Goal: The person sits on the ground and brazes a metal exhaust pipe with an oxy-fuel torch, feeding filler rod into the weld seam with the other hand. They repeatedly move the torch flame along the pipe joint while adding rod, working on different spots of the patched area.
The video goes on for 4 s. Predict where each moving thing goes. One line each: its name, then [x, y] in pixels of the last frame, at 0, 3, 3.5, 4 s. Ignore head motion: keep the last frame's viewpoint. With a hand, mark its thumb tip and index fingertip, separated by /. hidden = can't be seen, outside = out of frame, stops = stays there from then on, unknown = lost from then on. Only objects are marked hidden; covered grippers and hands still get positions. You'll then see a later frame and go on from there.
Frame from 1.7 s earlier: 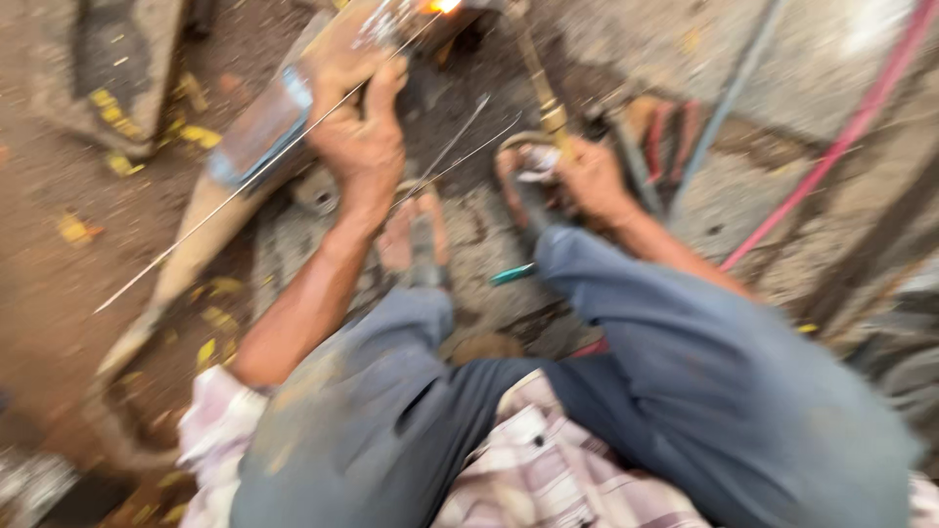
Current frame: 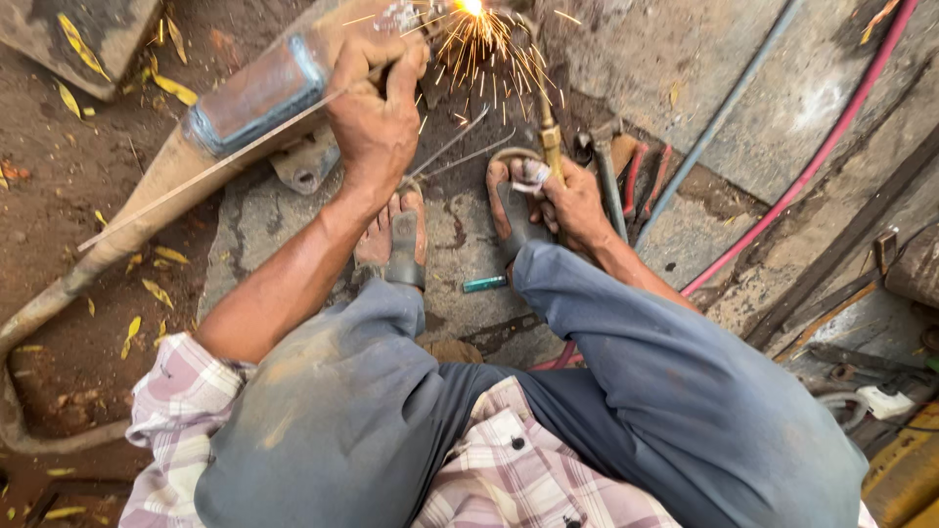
long thin filler rod: [257, 144] hidden [290, 139] [293, 137]

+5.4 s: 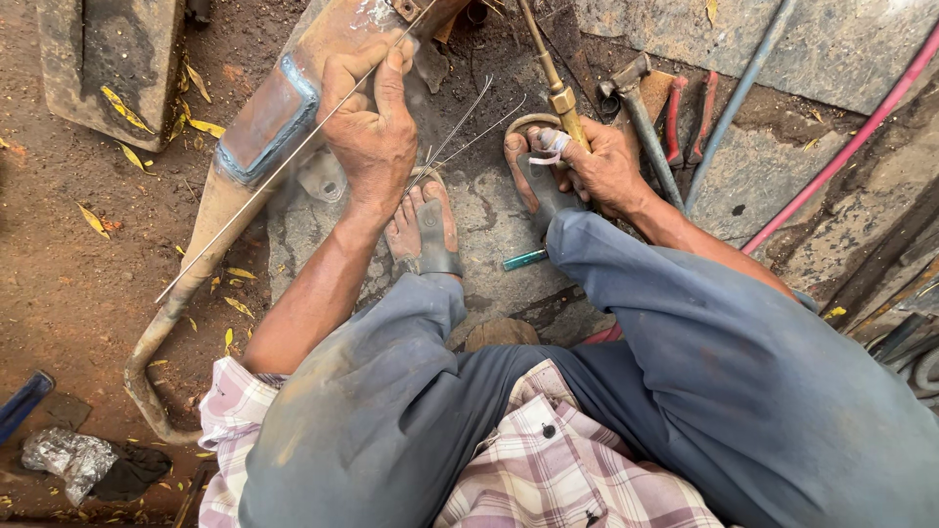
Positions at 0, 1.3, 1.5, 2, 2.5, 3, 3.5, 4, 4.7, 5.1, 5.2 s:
brass oxy-fuel torch: [562, 100] [561, 104] [560, 104] [595, 94] [661, 84] [746, 95] [728, 107] [638, 100] [621, 114] [624, 69] [609, 74]
long thin filler rod: [296, 151] [298, 150] [299, 151] [170, 176] [175, 240] [177, 271] hidden hidden hidden [77, 157] [129, 102]
patched metal exhaust pipe: [267, 122] [267, 122] [267, 122] [267, 122] [267, 122] [280, 114] [370, 112] [380, 132] stops
left hand: outside outside outside [253, 31]/[239, 31] [56, 236]/[75, 240] [221, 265]/[174, 267] [348, 302]/[328, 306] [346, 316]/[331, 317] outside [132, 141]/[59, 158] [223, 53]/[161, 56]
right hand: [537, 125]/[531, 134] [534, 127]/[529, 137] [532, 127]/[527, 138] [564, 122]/[560, 128] [629, 105]/[627, 100] [693, 108]/[690, 108] [684, 125]/[683, 121] [602, 127]/[607, 127] [600, 144]/[615, 127] [591, 95]/[596, 88] [580, 99]/[583, 97]

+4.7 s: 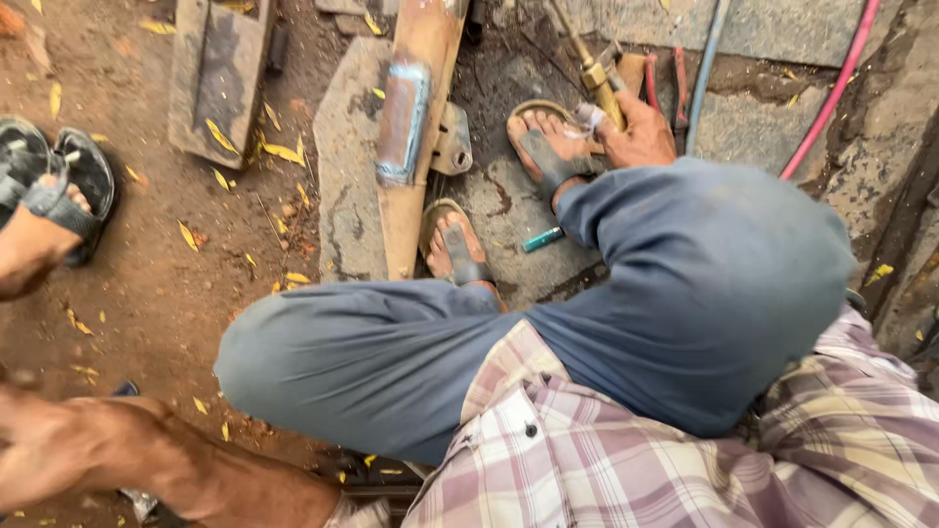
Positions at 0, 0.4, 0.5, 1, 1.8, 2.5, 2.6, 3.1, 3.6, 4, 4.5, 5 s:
brass oxy-fuel torch: [594, 76] [594, 49] [585, 59] [550, 68] [545, 73] [544, 72] [545, 72] [543, 71] [543, 71] [544, 69] [566, 53] [559, 67]
long thin filler rod: hidden [204, 53] [233, 43] outside outside outside outside outside outside outside outside [298, 50]
left hand: [3, 402]/outside [235, 47]/[194, 53] [290, 16]/[253, 19] outside outside outside outside outside outside outside outside [344, 5]/[330, 8]
right hand: [580, 102]/[593, 92] [570, 73]/[575, 70] [564, 81]/[568, 83] [539, 91]/[546, 98] [534, 97]/[545, 110] [532, 98]/[542, 110] [533, 98]/[544, 110] [533, 95]/[543, 108] [531, 96]/[544, 111] [531, 95]/[543, 109] [548, 83]/[552, 91] [546, 95]/[555, 106]

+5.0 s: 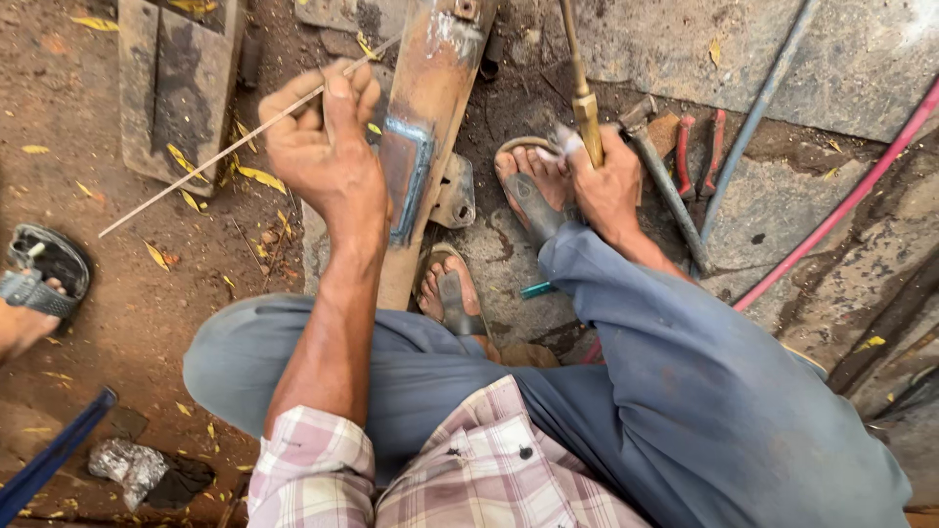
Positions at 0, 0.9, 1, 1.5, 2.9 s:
long thin filler rod: [271, 122] [301, 95] [300, 94] [291, 94] [241, 113]
left hand: [330, 66]/[312, 63] [351, 24]/[339, 19] [348, 24]/[337, 21] [339, 23]/[328, 22] [304, 48]/[279, 42]

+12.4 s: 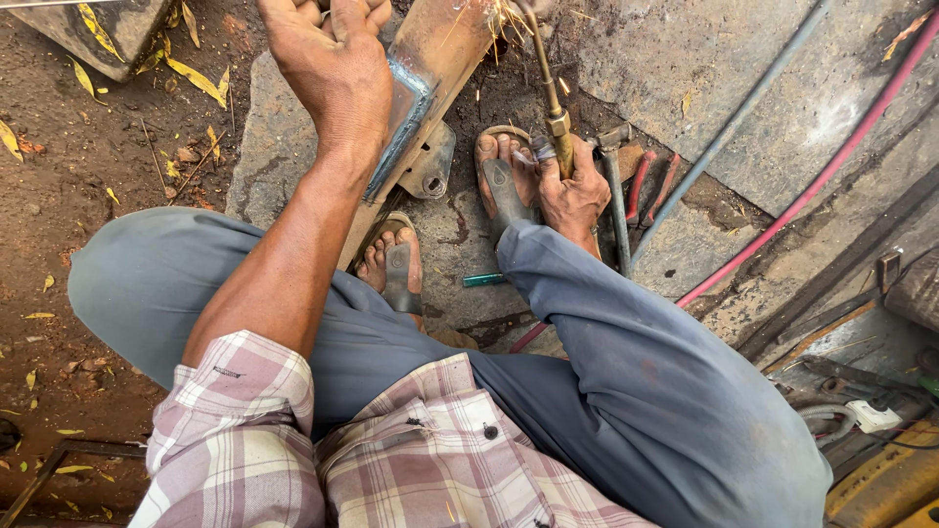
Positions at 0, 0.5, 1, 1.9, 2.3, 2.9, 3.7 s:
right hand: [541, 132]/[561, 111] [535, 123]/[558, 106] [531, 107]/[556, 88] [528, 106]/[552, 89] stops

